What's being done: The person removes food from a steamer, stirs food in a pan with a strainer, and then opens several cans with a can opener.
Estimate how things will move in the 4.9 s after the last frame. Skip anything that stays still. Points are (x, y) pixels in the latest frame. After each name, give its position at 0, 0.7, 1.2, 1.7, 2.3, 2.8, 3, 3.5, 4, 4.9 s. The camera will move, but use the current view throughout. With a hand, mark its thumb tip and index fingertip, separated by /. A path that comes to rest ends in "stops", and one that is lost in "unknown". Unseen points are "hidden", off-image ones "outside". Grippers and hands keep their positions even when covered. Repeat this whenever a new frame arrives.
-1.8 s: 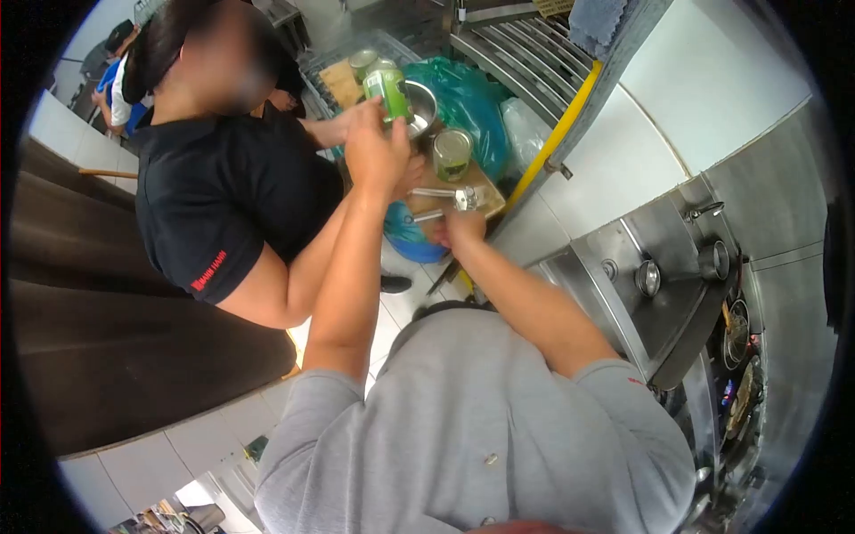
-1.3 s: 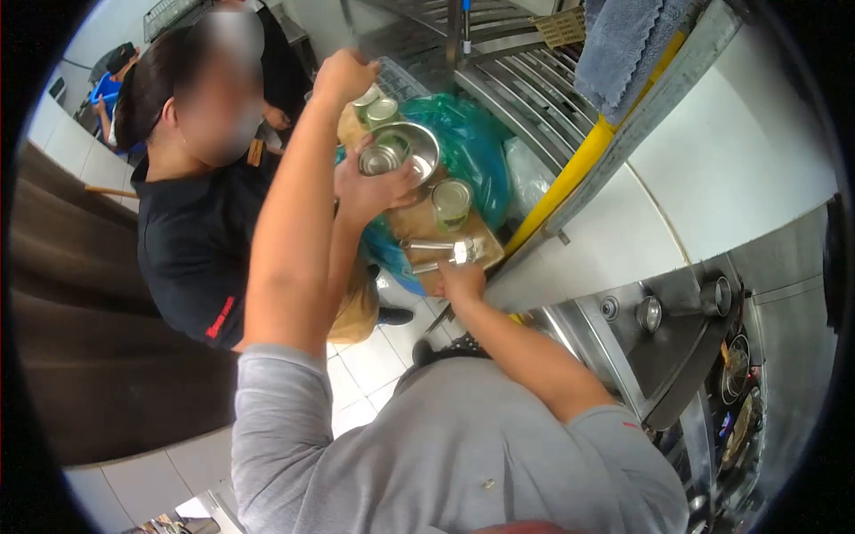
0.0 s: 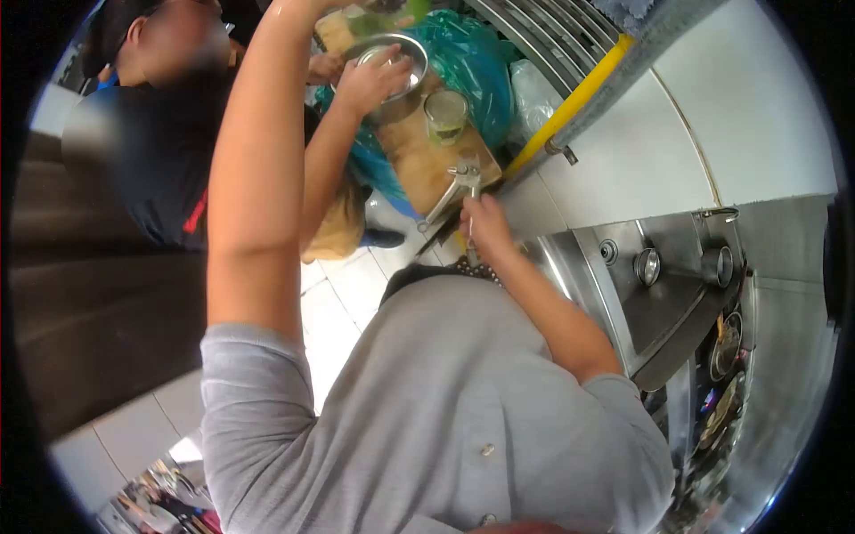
metal can opener: (462, 190) (472, 169) (466, 194) (467, 177) (464, 179) (463, 187) (463, 187) (463, 174) (463, 179) (456, 190)
left hand: outside (444, 198)/(422, 149) (454, 192)/(478, 206) (466, 194)/(476, 211) (465, 192)/(465, 221) (469, 196)/(458, 223) (473, 205)/(460, 228) (465, 194)/(467, 227) (469, 189)/(459, 222) (464, 218)/(455, 224)
right hand: (465, 201)/(466, 210) (478, 187)/(474, 192) (467, 201)/(460, 203) (481, 184)/(485, 169) (473, 184)/(480, 175) (473, 183)/(480, 176) (474, 181)/(481, 174) (472, 180)/(476, 167) (472, 181)/(477, 168) (461, 188)/(465, 178)

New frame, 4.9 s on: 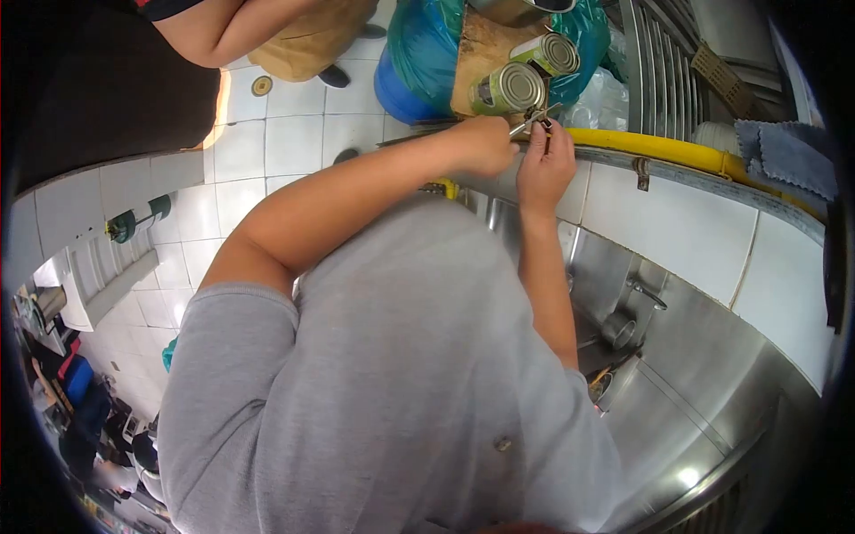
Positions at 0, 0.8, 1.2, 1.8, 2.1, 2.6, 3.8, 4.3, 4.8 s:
metal can opener: (529, 123) (537, 122) (538, 122) (531, 119) (393, 87) (402, 92) (539, 121) (548, 123) (508, 111)
green-labelled tin can: (512, 89) (512, 89) (512, 89) (512, 89) (524, 97) (536, 96) (532, 91) stops
left hand: (518, 151)/(496, 148) (546, 134)/(495, 154) (547, 146)/(498, 148) (515, 147)/(507, 142) (386, 125)/(393, 111) (389, 139)/(394, 130) (533, 143)/(510, 144) (548, 138)/(501, 153) (497, 135)/(494, 131)
right hand: (539, 126)/(547, 121) (545, 125)/(551, 119) (544, 127)/(551, 120) (501, 128)/(529, 98) (557, 89)/(524, 76) (552, 87)/(516, 78) (519, 143)/(509, 137) (550, 144)/(557, 140) (508, 99)/(546, 88)

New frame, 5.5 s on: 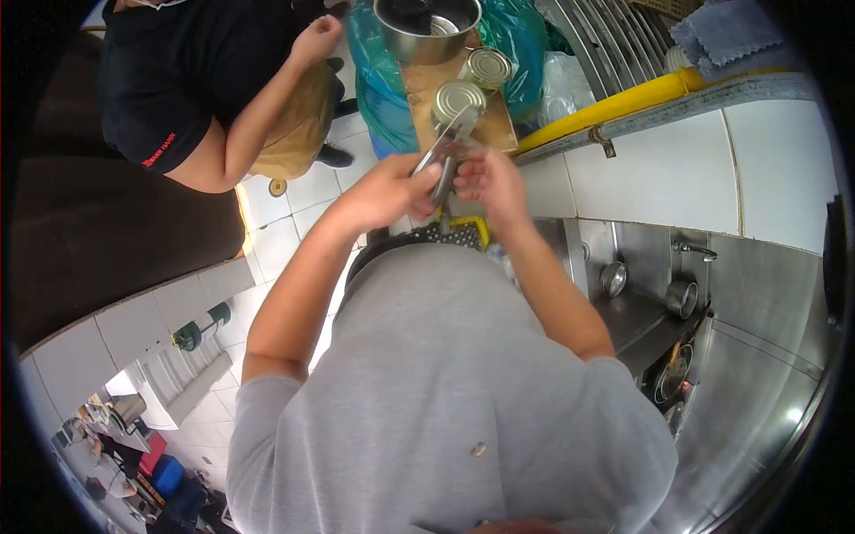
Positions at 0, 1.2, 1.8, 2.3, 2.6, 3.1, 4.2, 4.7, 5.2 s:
metal can opener: (448, 144) (489, 128) (481, 129) (481, 125) (485, 121) (483, 126) (479, 134) stops
left hand: (442, 167)/(444, 177) (453, 133)/(445, 71) (489, 148)/(483, 158) (490, 144)/(476, 174) (487, 139)/(472, 180) (490, 141)/(469, 172) (484, 147)/(456, 178) (478, 148)/(456, 174) (477, 150)/(449, 177)
right hand: (491, 148)/(464, 158) (490, 145)/(477, 145) (476, 151)/(466, 154) (487, 150)/(479, 144) (500, 131)/(504, 118) (492, 126)/(496, 116) (504, 122)/(494, 132) (497, 121)/(491, 132) (493, 127)/(495, 131)

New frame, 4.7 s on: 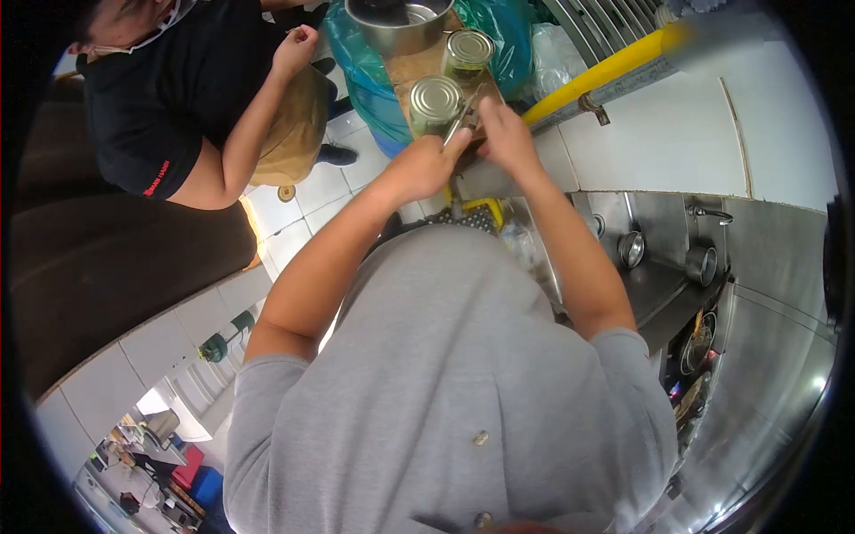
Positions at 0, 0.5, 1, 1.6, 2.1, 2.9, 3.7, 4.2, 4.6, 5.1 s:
metal can opener: (462, 117) (460, 118) (464, 117) (457, 116) (457, 115) (453, 110) (458, 106) (461, 98) (461, 97) (400, 166)
left hand: (465, 132)/(449, 160) (464, 134)/(443, 164) (462, 131)/(440, 167) (460, 133)/(451, 151) (461, 130)/(440, 157) (457, 125)/(436, 153) (456, 137)/(445, 147) (469, 114)/(454, 142) (465, 113)/(458, 139) (389, 193)/(398, 188)
right hand: (483, 101)/(481, 113) (480, 108)/(484, 112) (479, 106)/(472, 133) (476, 115)/(485, 111) (478, 101)/(469, 123) (466, 100)/(469, 106) (466, 123)/(478, 91) (473, 110)/(474, 81) (475, 112)/(474, 82) (465, 114)/(468, 81)

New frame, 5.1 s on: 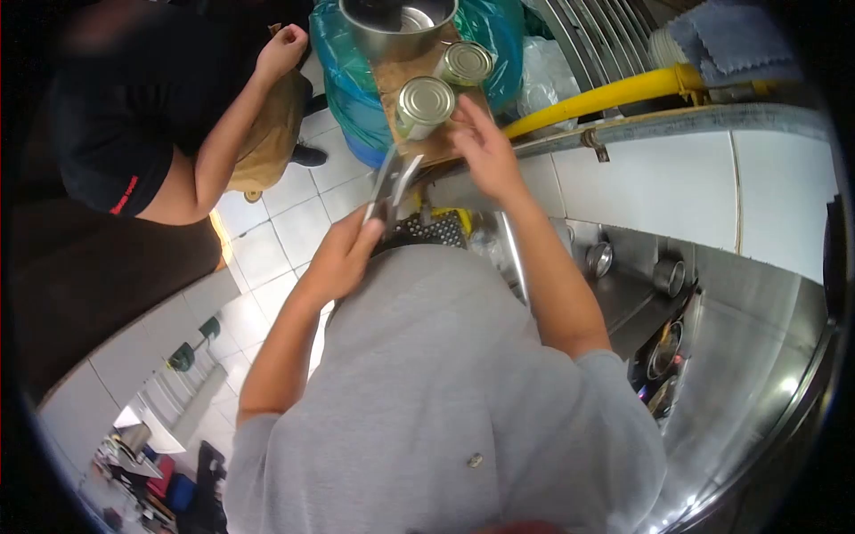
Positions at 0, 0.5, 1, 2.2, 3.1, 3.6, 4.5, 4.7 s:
metal can opener: (391, 190) (363, 187) (458, 122) (465, 137) (465, 133) (459, 139) (450, 140) (446, 137)
left hand: (380, 221)/(386, 211) (356, 222)/(366, 213) (459, 154)/(464, 171) (444, 133)/(427, 75) (466, 156)/(448, 168) (455, 169)/(439, 178) (450, 168)/(427, 179) (446, 165)/(427, 174)
right hand: (460, 136)/(465, 100) (444, 150)/(455, 108) (451, 176)/(452, 156) (448, 160)/(450, 162) (481, 141)/(492, 109) (475, 123)/(465, 139) (460, 133)/(468, 121) (468, 120)/(457, 141)

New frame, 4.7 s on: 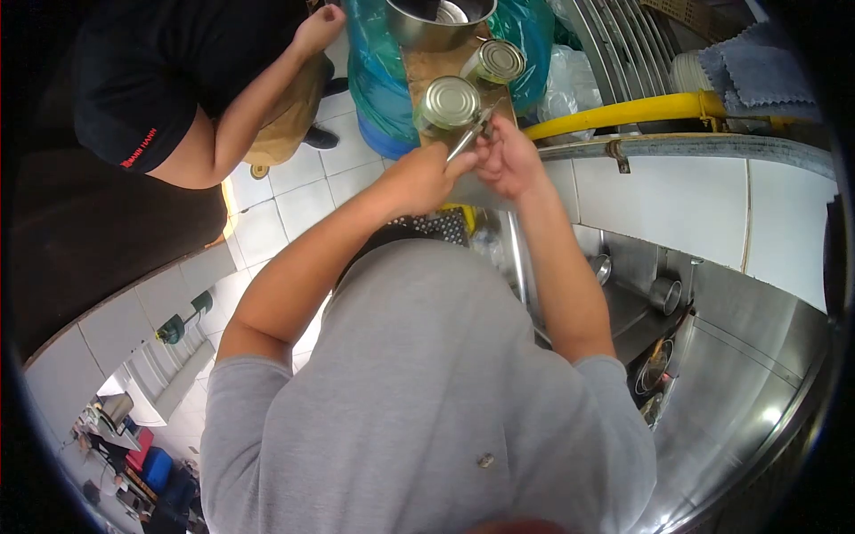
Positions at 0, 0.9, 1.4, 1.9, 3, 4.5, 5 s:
metal can opener: (474, 131) (471, 130) (472, 130) (463, 122) (434, 151) (337, 180) (418, 142)
green-labelled tin can: (449, 105) (449, 104) (447, 103) (445, 93) (439, 61) stops
green-labelled tin can: (496, 63) (496, 63) (496, 63) (496, 63) (494, 92) (489, 66) (489, 66)
green-labelled tin can: hidden hidden hidden hidden outside hidden (499, 110)
left hand: (475, 157)/(452, 165) (468, 156)/(450, 161) (469, 157)/(445, 165) (445, 148)/(439, 131) (417, 193)/(416, 181) (327, 202)/(331, 186) (393, 178)/(401, 162)
right hand: (497, 117)/(483, 136) (483, 125)/(495, 119) (487, 130)/(495, 129) (492, 153)/(475, 173) (482, 107)/(539, 68) outside (478, 129)/(515, 87)

